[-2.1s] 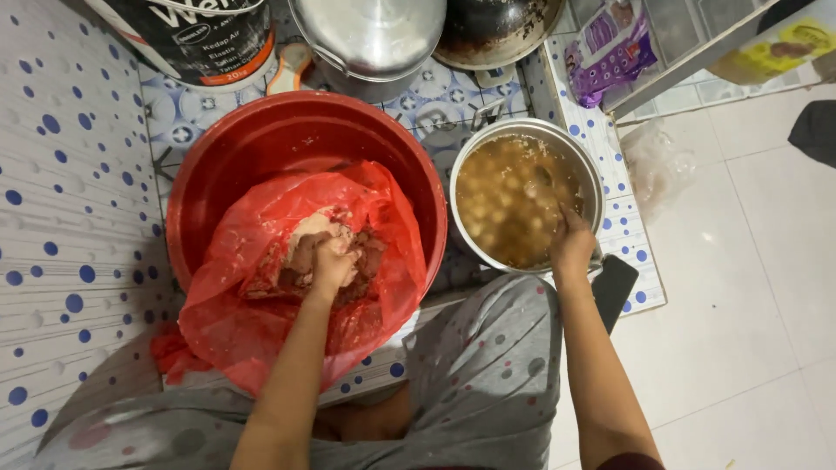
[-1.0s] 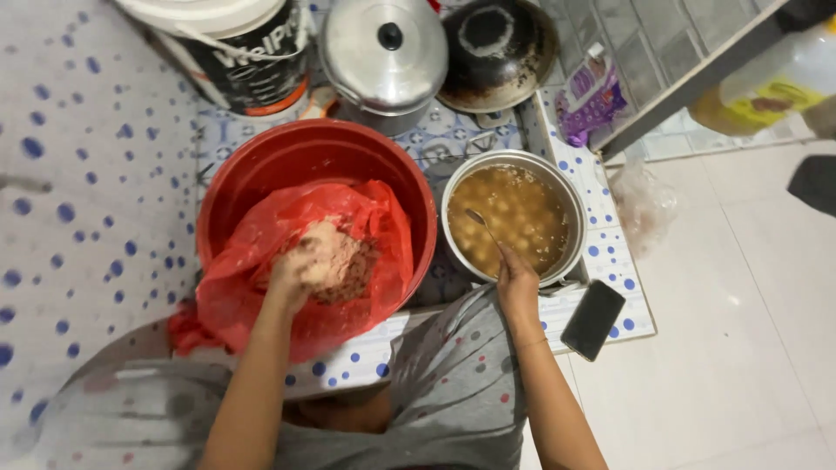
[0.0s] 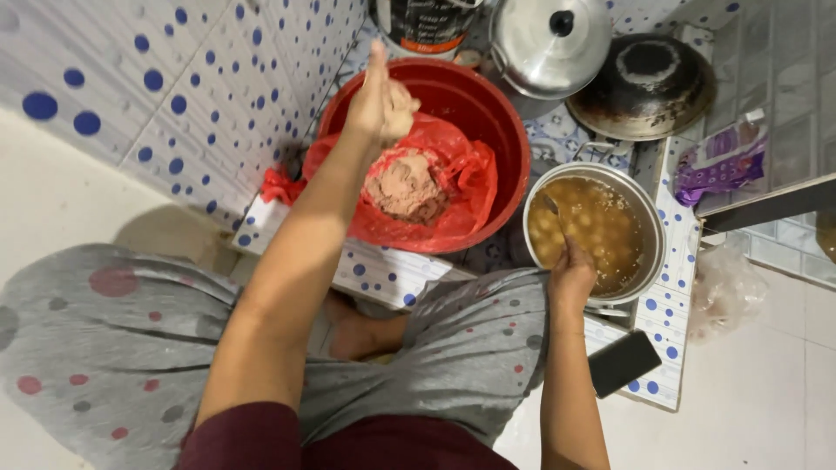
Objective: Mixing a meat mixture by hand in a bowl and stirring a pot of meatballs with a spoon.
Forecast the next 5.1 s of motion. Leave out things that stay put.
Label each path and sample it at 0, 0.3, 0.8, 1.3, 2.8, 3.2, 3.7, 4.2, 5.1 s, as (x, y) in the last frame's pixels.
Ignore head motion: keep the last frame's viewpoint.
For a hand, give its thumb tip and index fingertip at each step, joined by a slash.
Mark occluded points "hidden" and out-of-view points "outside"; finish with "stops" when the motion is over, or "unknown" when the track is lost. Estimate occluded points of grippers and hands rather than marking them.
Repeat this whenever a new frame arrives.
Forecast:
gold metal spoon: (558, 219) (559, 218) (569, 220) (574, 222) (602, 221) (529, 172) (520, 160) (511, 150) (456, 101)
pink meat mixture: (397, 117) (416, 109) (481, 76) (487, 90) (416, 138) (422, 145) (416, 138) stops
left hand: (379, 55)/(403, 74) (438, 69)/(437, 74) (507, 52)/(475, 47) (512, 41)/(502, 52) (442, 113)/(439, 120) (455, 148)/(447, 139) (443, 115)/(438, 128) (444, 147)/(437, 140) (448, 153)/(442, 141)
right hand: (565, 253)/(567, 238) (565, 252)/(568, 237) (569, 261)/(575, 242) (572, 251)/(577, 238) (589, 251)/(595, 247) (528, 213)/(530, 202) (519, 204)/(521, 191) (512, 193)/(513, 180) (473, 161)/(475, 125)

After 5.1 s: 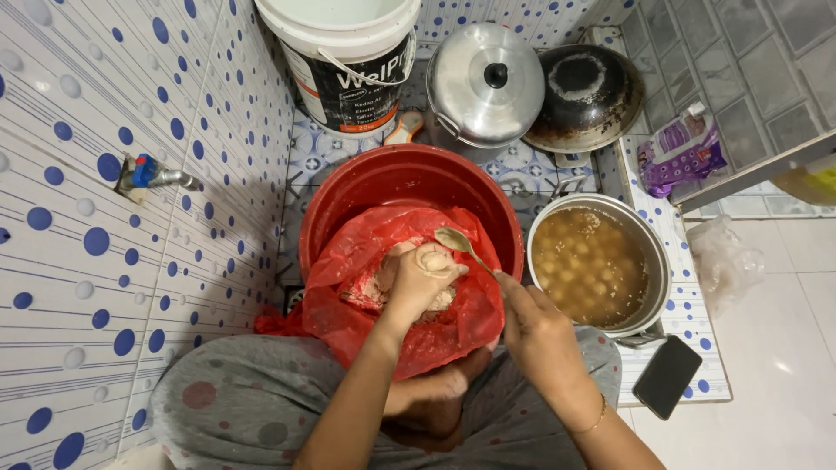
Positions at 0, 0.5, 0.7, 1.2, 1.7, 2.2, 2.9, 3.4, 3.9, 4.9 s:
gold metal spoon: (466, 249) (451, 262) (460, 281) (597, 273) (612, 254) (467, 304) outside (762, 319) (541, 316) (526, 277)
pink meat mixture: (421, 275) (416, 279) (409, 278) (419, 277) (424, 276) (432, 276) (428, 275) (439, 288) (438, 294) (426, 264)
pale meatball: (434, 260) (426, 259) (442, 271) (582, 256) hidden hidden hidden hidden hidden hidden
left hand: (459, 271)/(449, 262) (448, 268)/(444, 261) (441, 277)/(442, 273) (439, 281)/(439, 282) (452, 276)/(441, 281) (461, 258)/(453, 255) (437, 270)/(430, 258) (451, 259)/(455, 259) (462, 257)/(438, 274) (451, 242)/(448, 244)
right hand: (511, 305)/(500, 271) (490, 309)/(481, 280) (493, 310)/(482, 303) (607, 294)/(603, 294) (616, 283)/(614, 268) (495, 322)/(485, 316) outside (757, 372)/(760, 355) (571, 356)/(560, 341) (550, 315)/(540, 304)

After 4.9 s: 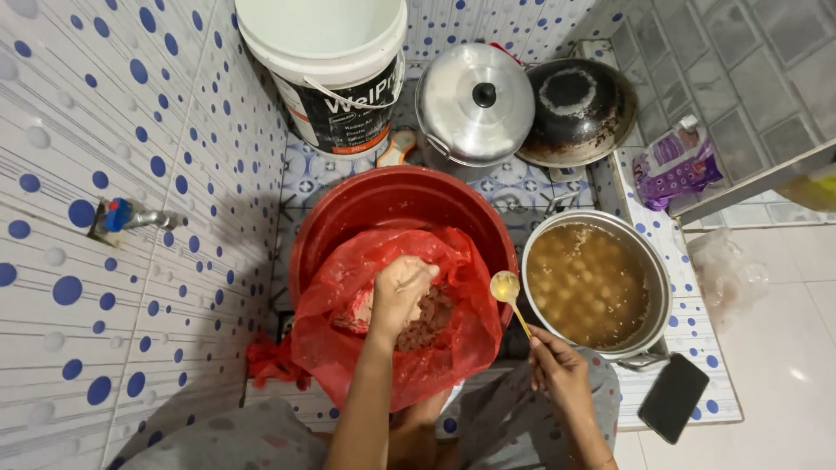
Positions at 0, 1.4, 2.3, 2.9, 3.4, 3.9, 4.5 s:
gold metal spoon: (512, 302) (494, 283) (452, 275) (441, 284) (551, 291) (647, 276) (461, 327)
pale meatball: hidden hidden (422, 282) (424, 284) (539, 271) hidden hidden
left hand: (430, 271)/(428, 272) (447, 285)/(437, 280) (452, 294)/(438, 283) (436, 288)/(433, 281) (431, 304)/(431, 309) (436, 303)/(432, 307) (432, 262)/(420, 278)
right hand: (537, 341)/(528, 329) (524, 328)/(516, 309) (495, 327)/(484, 296) (474, 330)/(466, 303) (575, 321)/(569, 320) (650, 291)/(648, 285) (493, 344)/(483, 337)

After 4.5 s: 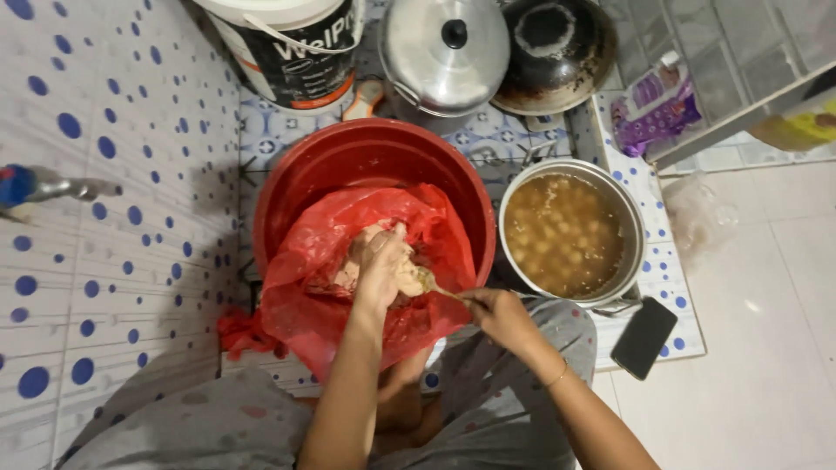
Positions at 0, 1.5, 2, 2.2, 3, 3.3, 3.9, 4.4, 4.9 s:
gold metal spoon: (438, 289) (577, 232) (575, 244) (562, 260) (550, 241) (543, 236) (545, 236) (541, 237) (511, 220)
left hand: (403, 223)/(392, 241) (401, 251)/(397, 254) (403, 250)/(390, 252) (410, 239)/(396, 247) (419, 238)/(404, 243) (415, 243)/(404, 239) (394, 230)/(392, 237) (410, 247)/(397, 254) (420, 253)/(411, 242)
right hand: (470, 304)/(460, 297) (592, 247)/(596, 251) (586, 270)/(586, 268) (587, 281)/(581, 277) (564, 271)/(562, 264) (556, 272)/(555, 262) (558, 272)/(555, 261) (558, 271)/(556, 262) (540, 262)/(535, 247)

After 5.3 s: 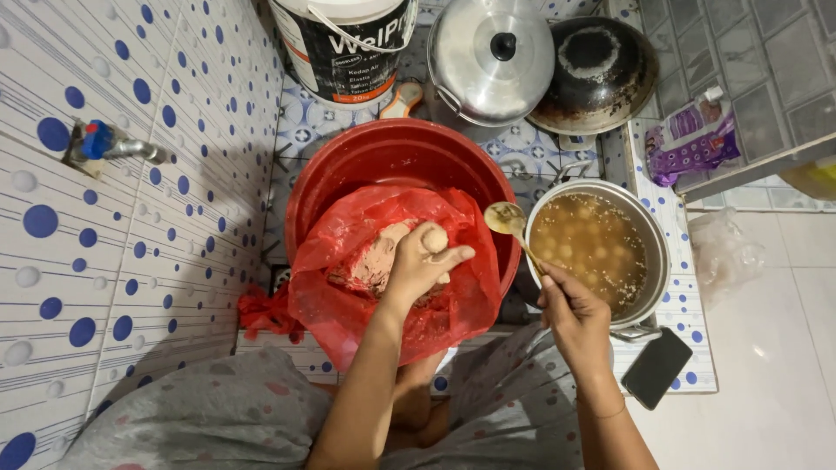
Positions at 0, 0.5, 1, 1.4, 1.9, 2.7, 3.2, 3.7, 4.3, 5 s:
gold metal spoon: (516, 234) (477, 239) (462, 249) (464, 273) (590, 262) (490, 280) (478, 278) (566, 257) (603, 260) (600, 258)
pink meat mixture: (405, 257) (410, 259) (410, 263) (403, 262) (409, 262) (427, 262) (435, 252) (410, 257) (400, 256) (407, 258)
pale meatball: (434, 239) (434, 246) (430, 248) (446, 263) (576, 242) hidden hidden hidden hidden hidden
left hand: (464, 248)/(442, 248) (467, 254)/(454, 243) (464, 252)/(448, 259) (438, 271)/(440, 268) (434, 268)/(439, 273) (469, 258)/(452, 261) (475, 252)/(475, 249) (418, 228)/(410, 232) (384, 213)/(395, 229) (443, 242)/(439, 247)
right hand: (548, 281)/(540, 264) (516, 286)/(505, 268) (503, 289)/(485, 271) (493, 301)/(484, 296) (601, 287)/(598, 285) (522, 307)/(514, 301) (508, 294)/(497, 290) (585, 292)/(582, 283) (608, 297)/(608, 286) (605, 296)/(606, 285)

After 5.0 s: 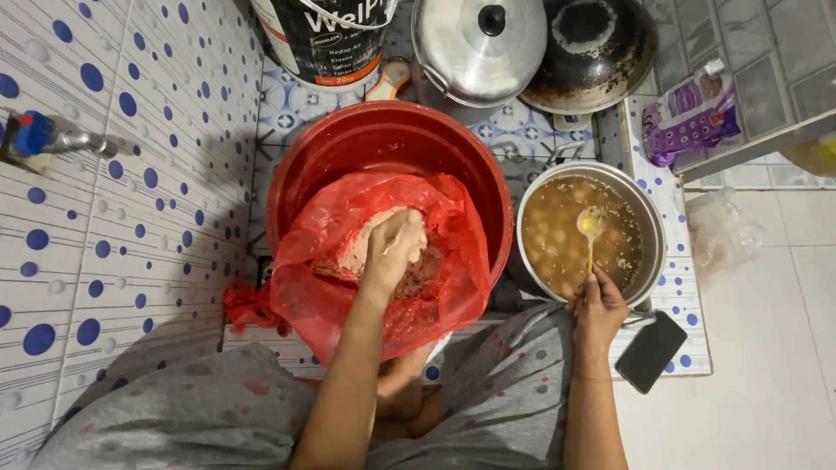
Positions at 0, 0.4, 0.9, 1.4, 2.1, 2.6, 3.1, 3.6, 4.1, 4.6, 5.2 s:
gold metal spoon: (590, 238) (590, 238) (590, 239) (588, 239) (580, 238) (482, 228) (445, 233) (520, 253) (622, 222) (490, 262) (481, 252)
pink meat mixture: (391, 243) (391, 247) (396, 247) (399, 247) (394, 251) (398, 248) (392, 246) (401, 243) (408, 238) (414, 248) (418, 248)
pale meatball: hidden (408, 237) (415, 236) (420, 235) (423, 233) (426, 238) (418, 234) (504, 236) hidden hidden hidden
left hand: (427, 226)/(423, 230) (438, 238)/(426, 249) (451, 244)/(441, 234) (455, 238)/(436, 242) (460, 242)/(437, 248) (456, 248)/(447, 240) (446, 237)/(440, 243) (430, 253)/(432, 253) (429, 250)/(429, 255) (457, 249)/(449, 235) (445, 208)/(450, 238)
right hand: (596, 276)/(596, 265) (594, 277)/(596, 265) (595, 277)/(595, 265) (594, 277)/(595, 266) (590, 277)/(590, 265) (520, 275)/(510, 257) (490, 281)/(472, 259) (549, 284)/(543, 280) (622, 248)/(626, 233) (518, 302)/(507, 286) (517, 294)/(506, 277)

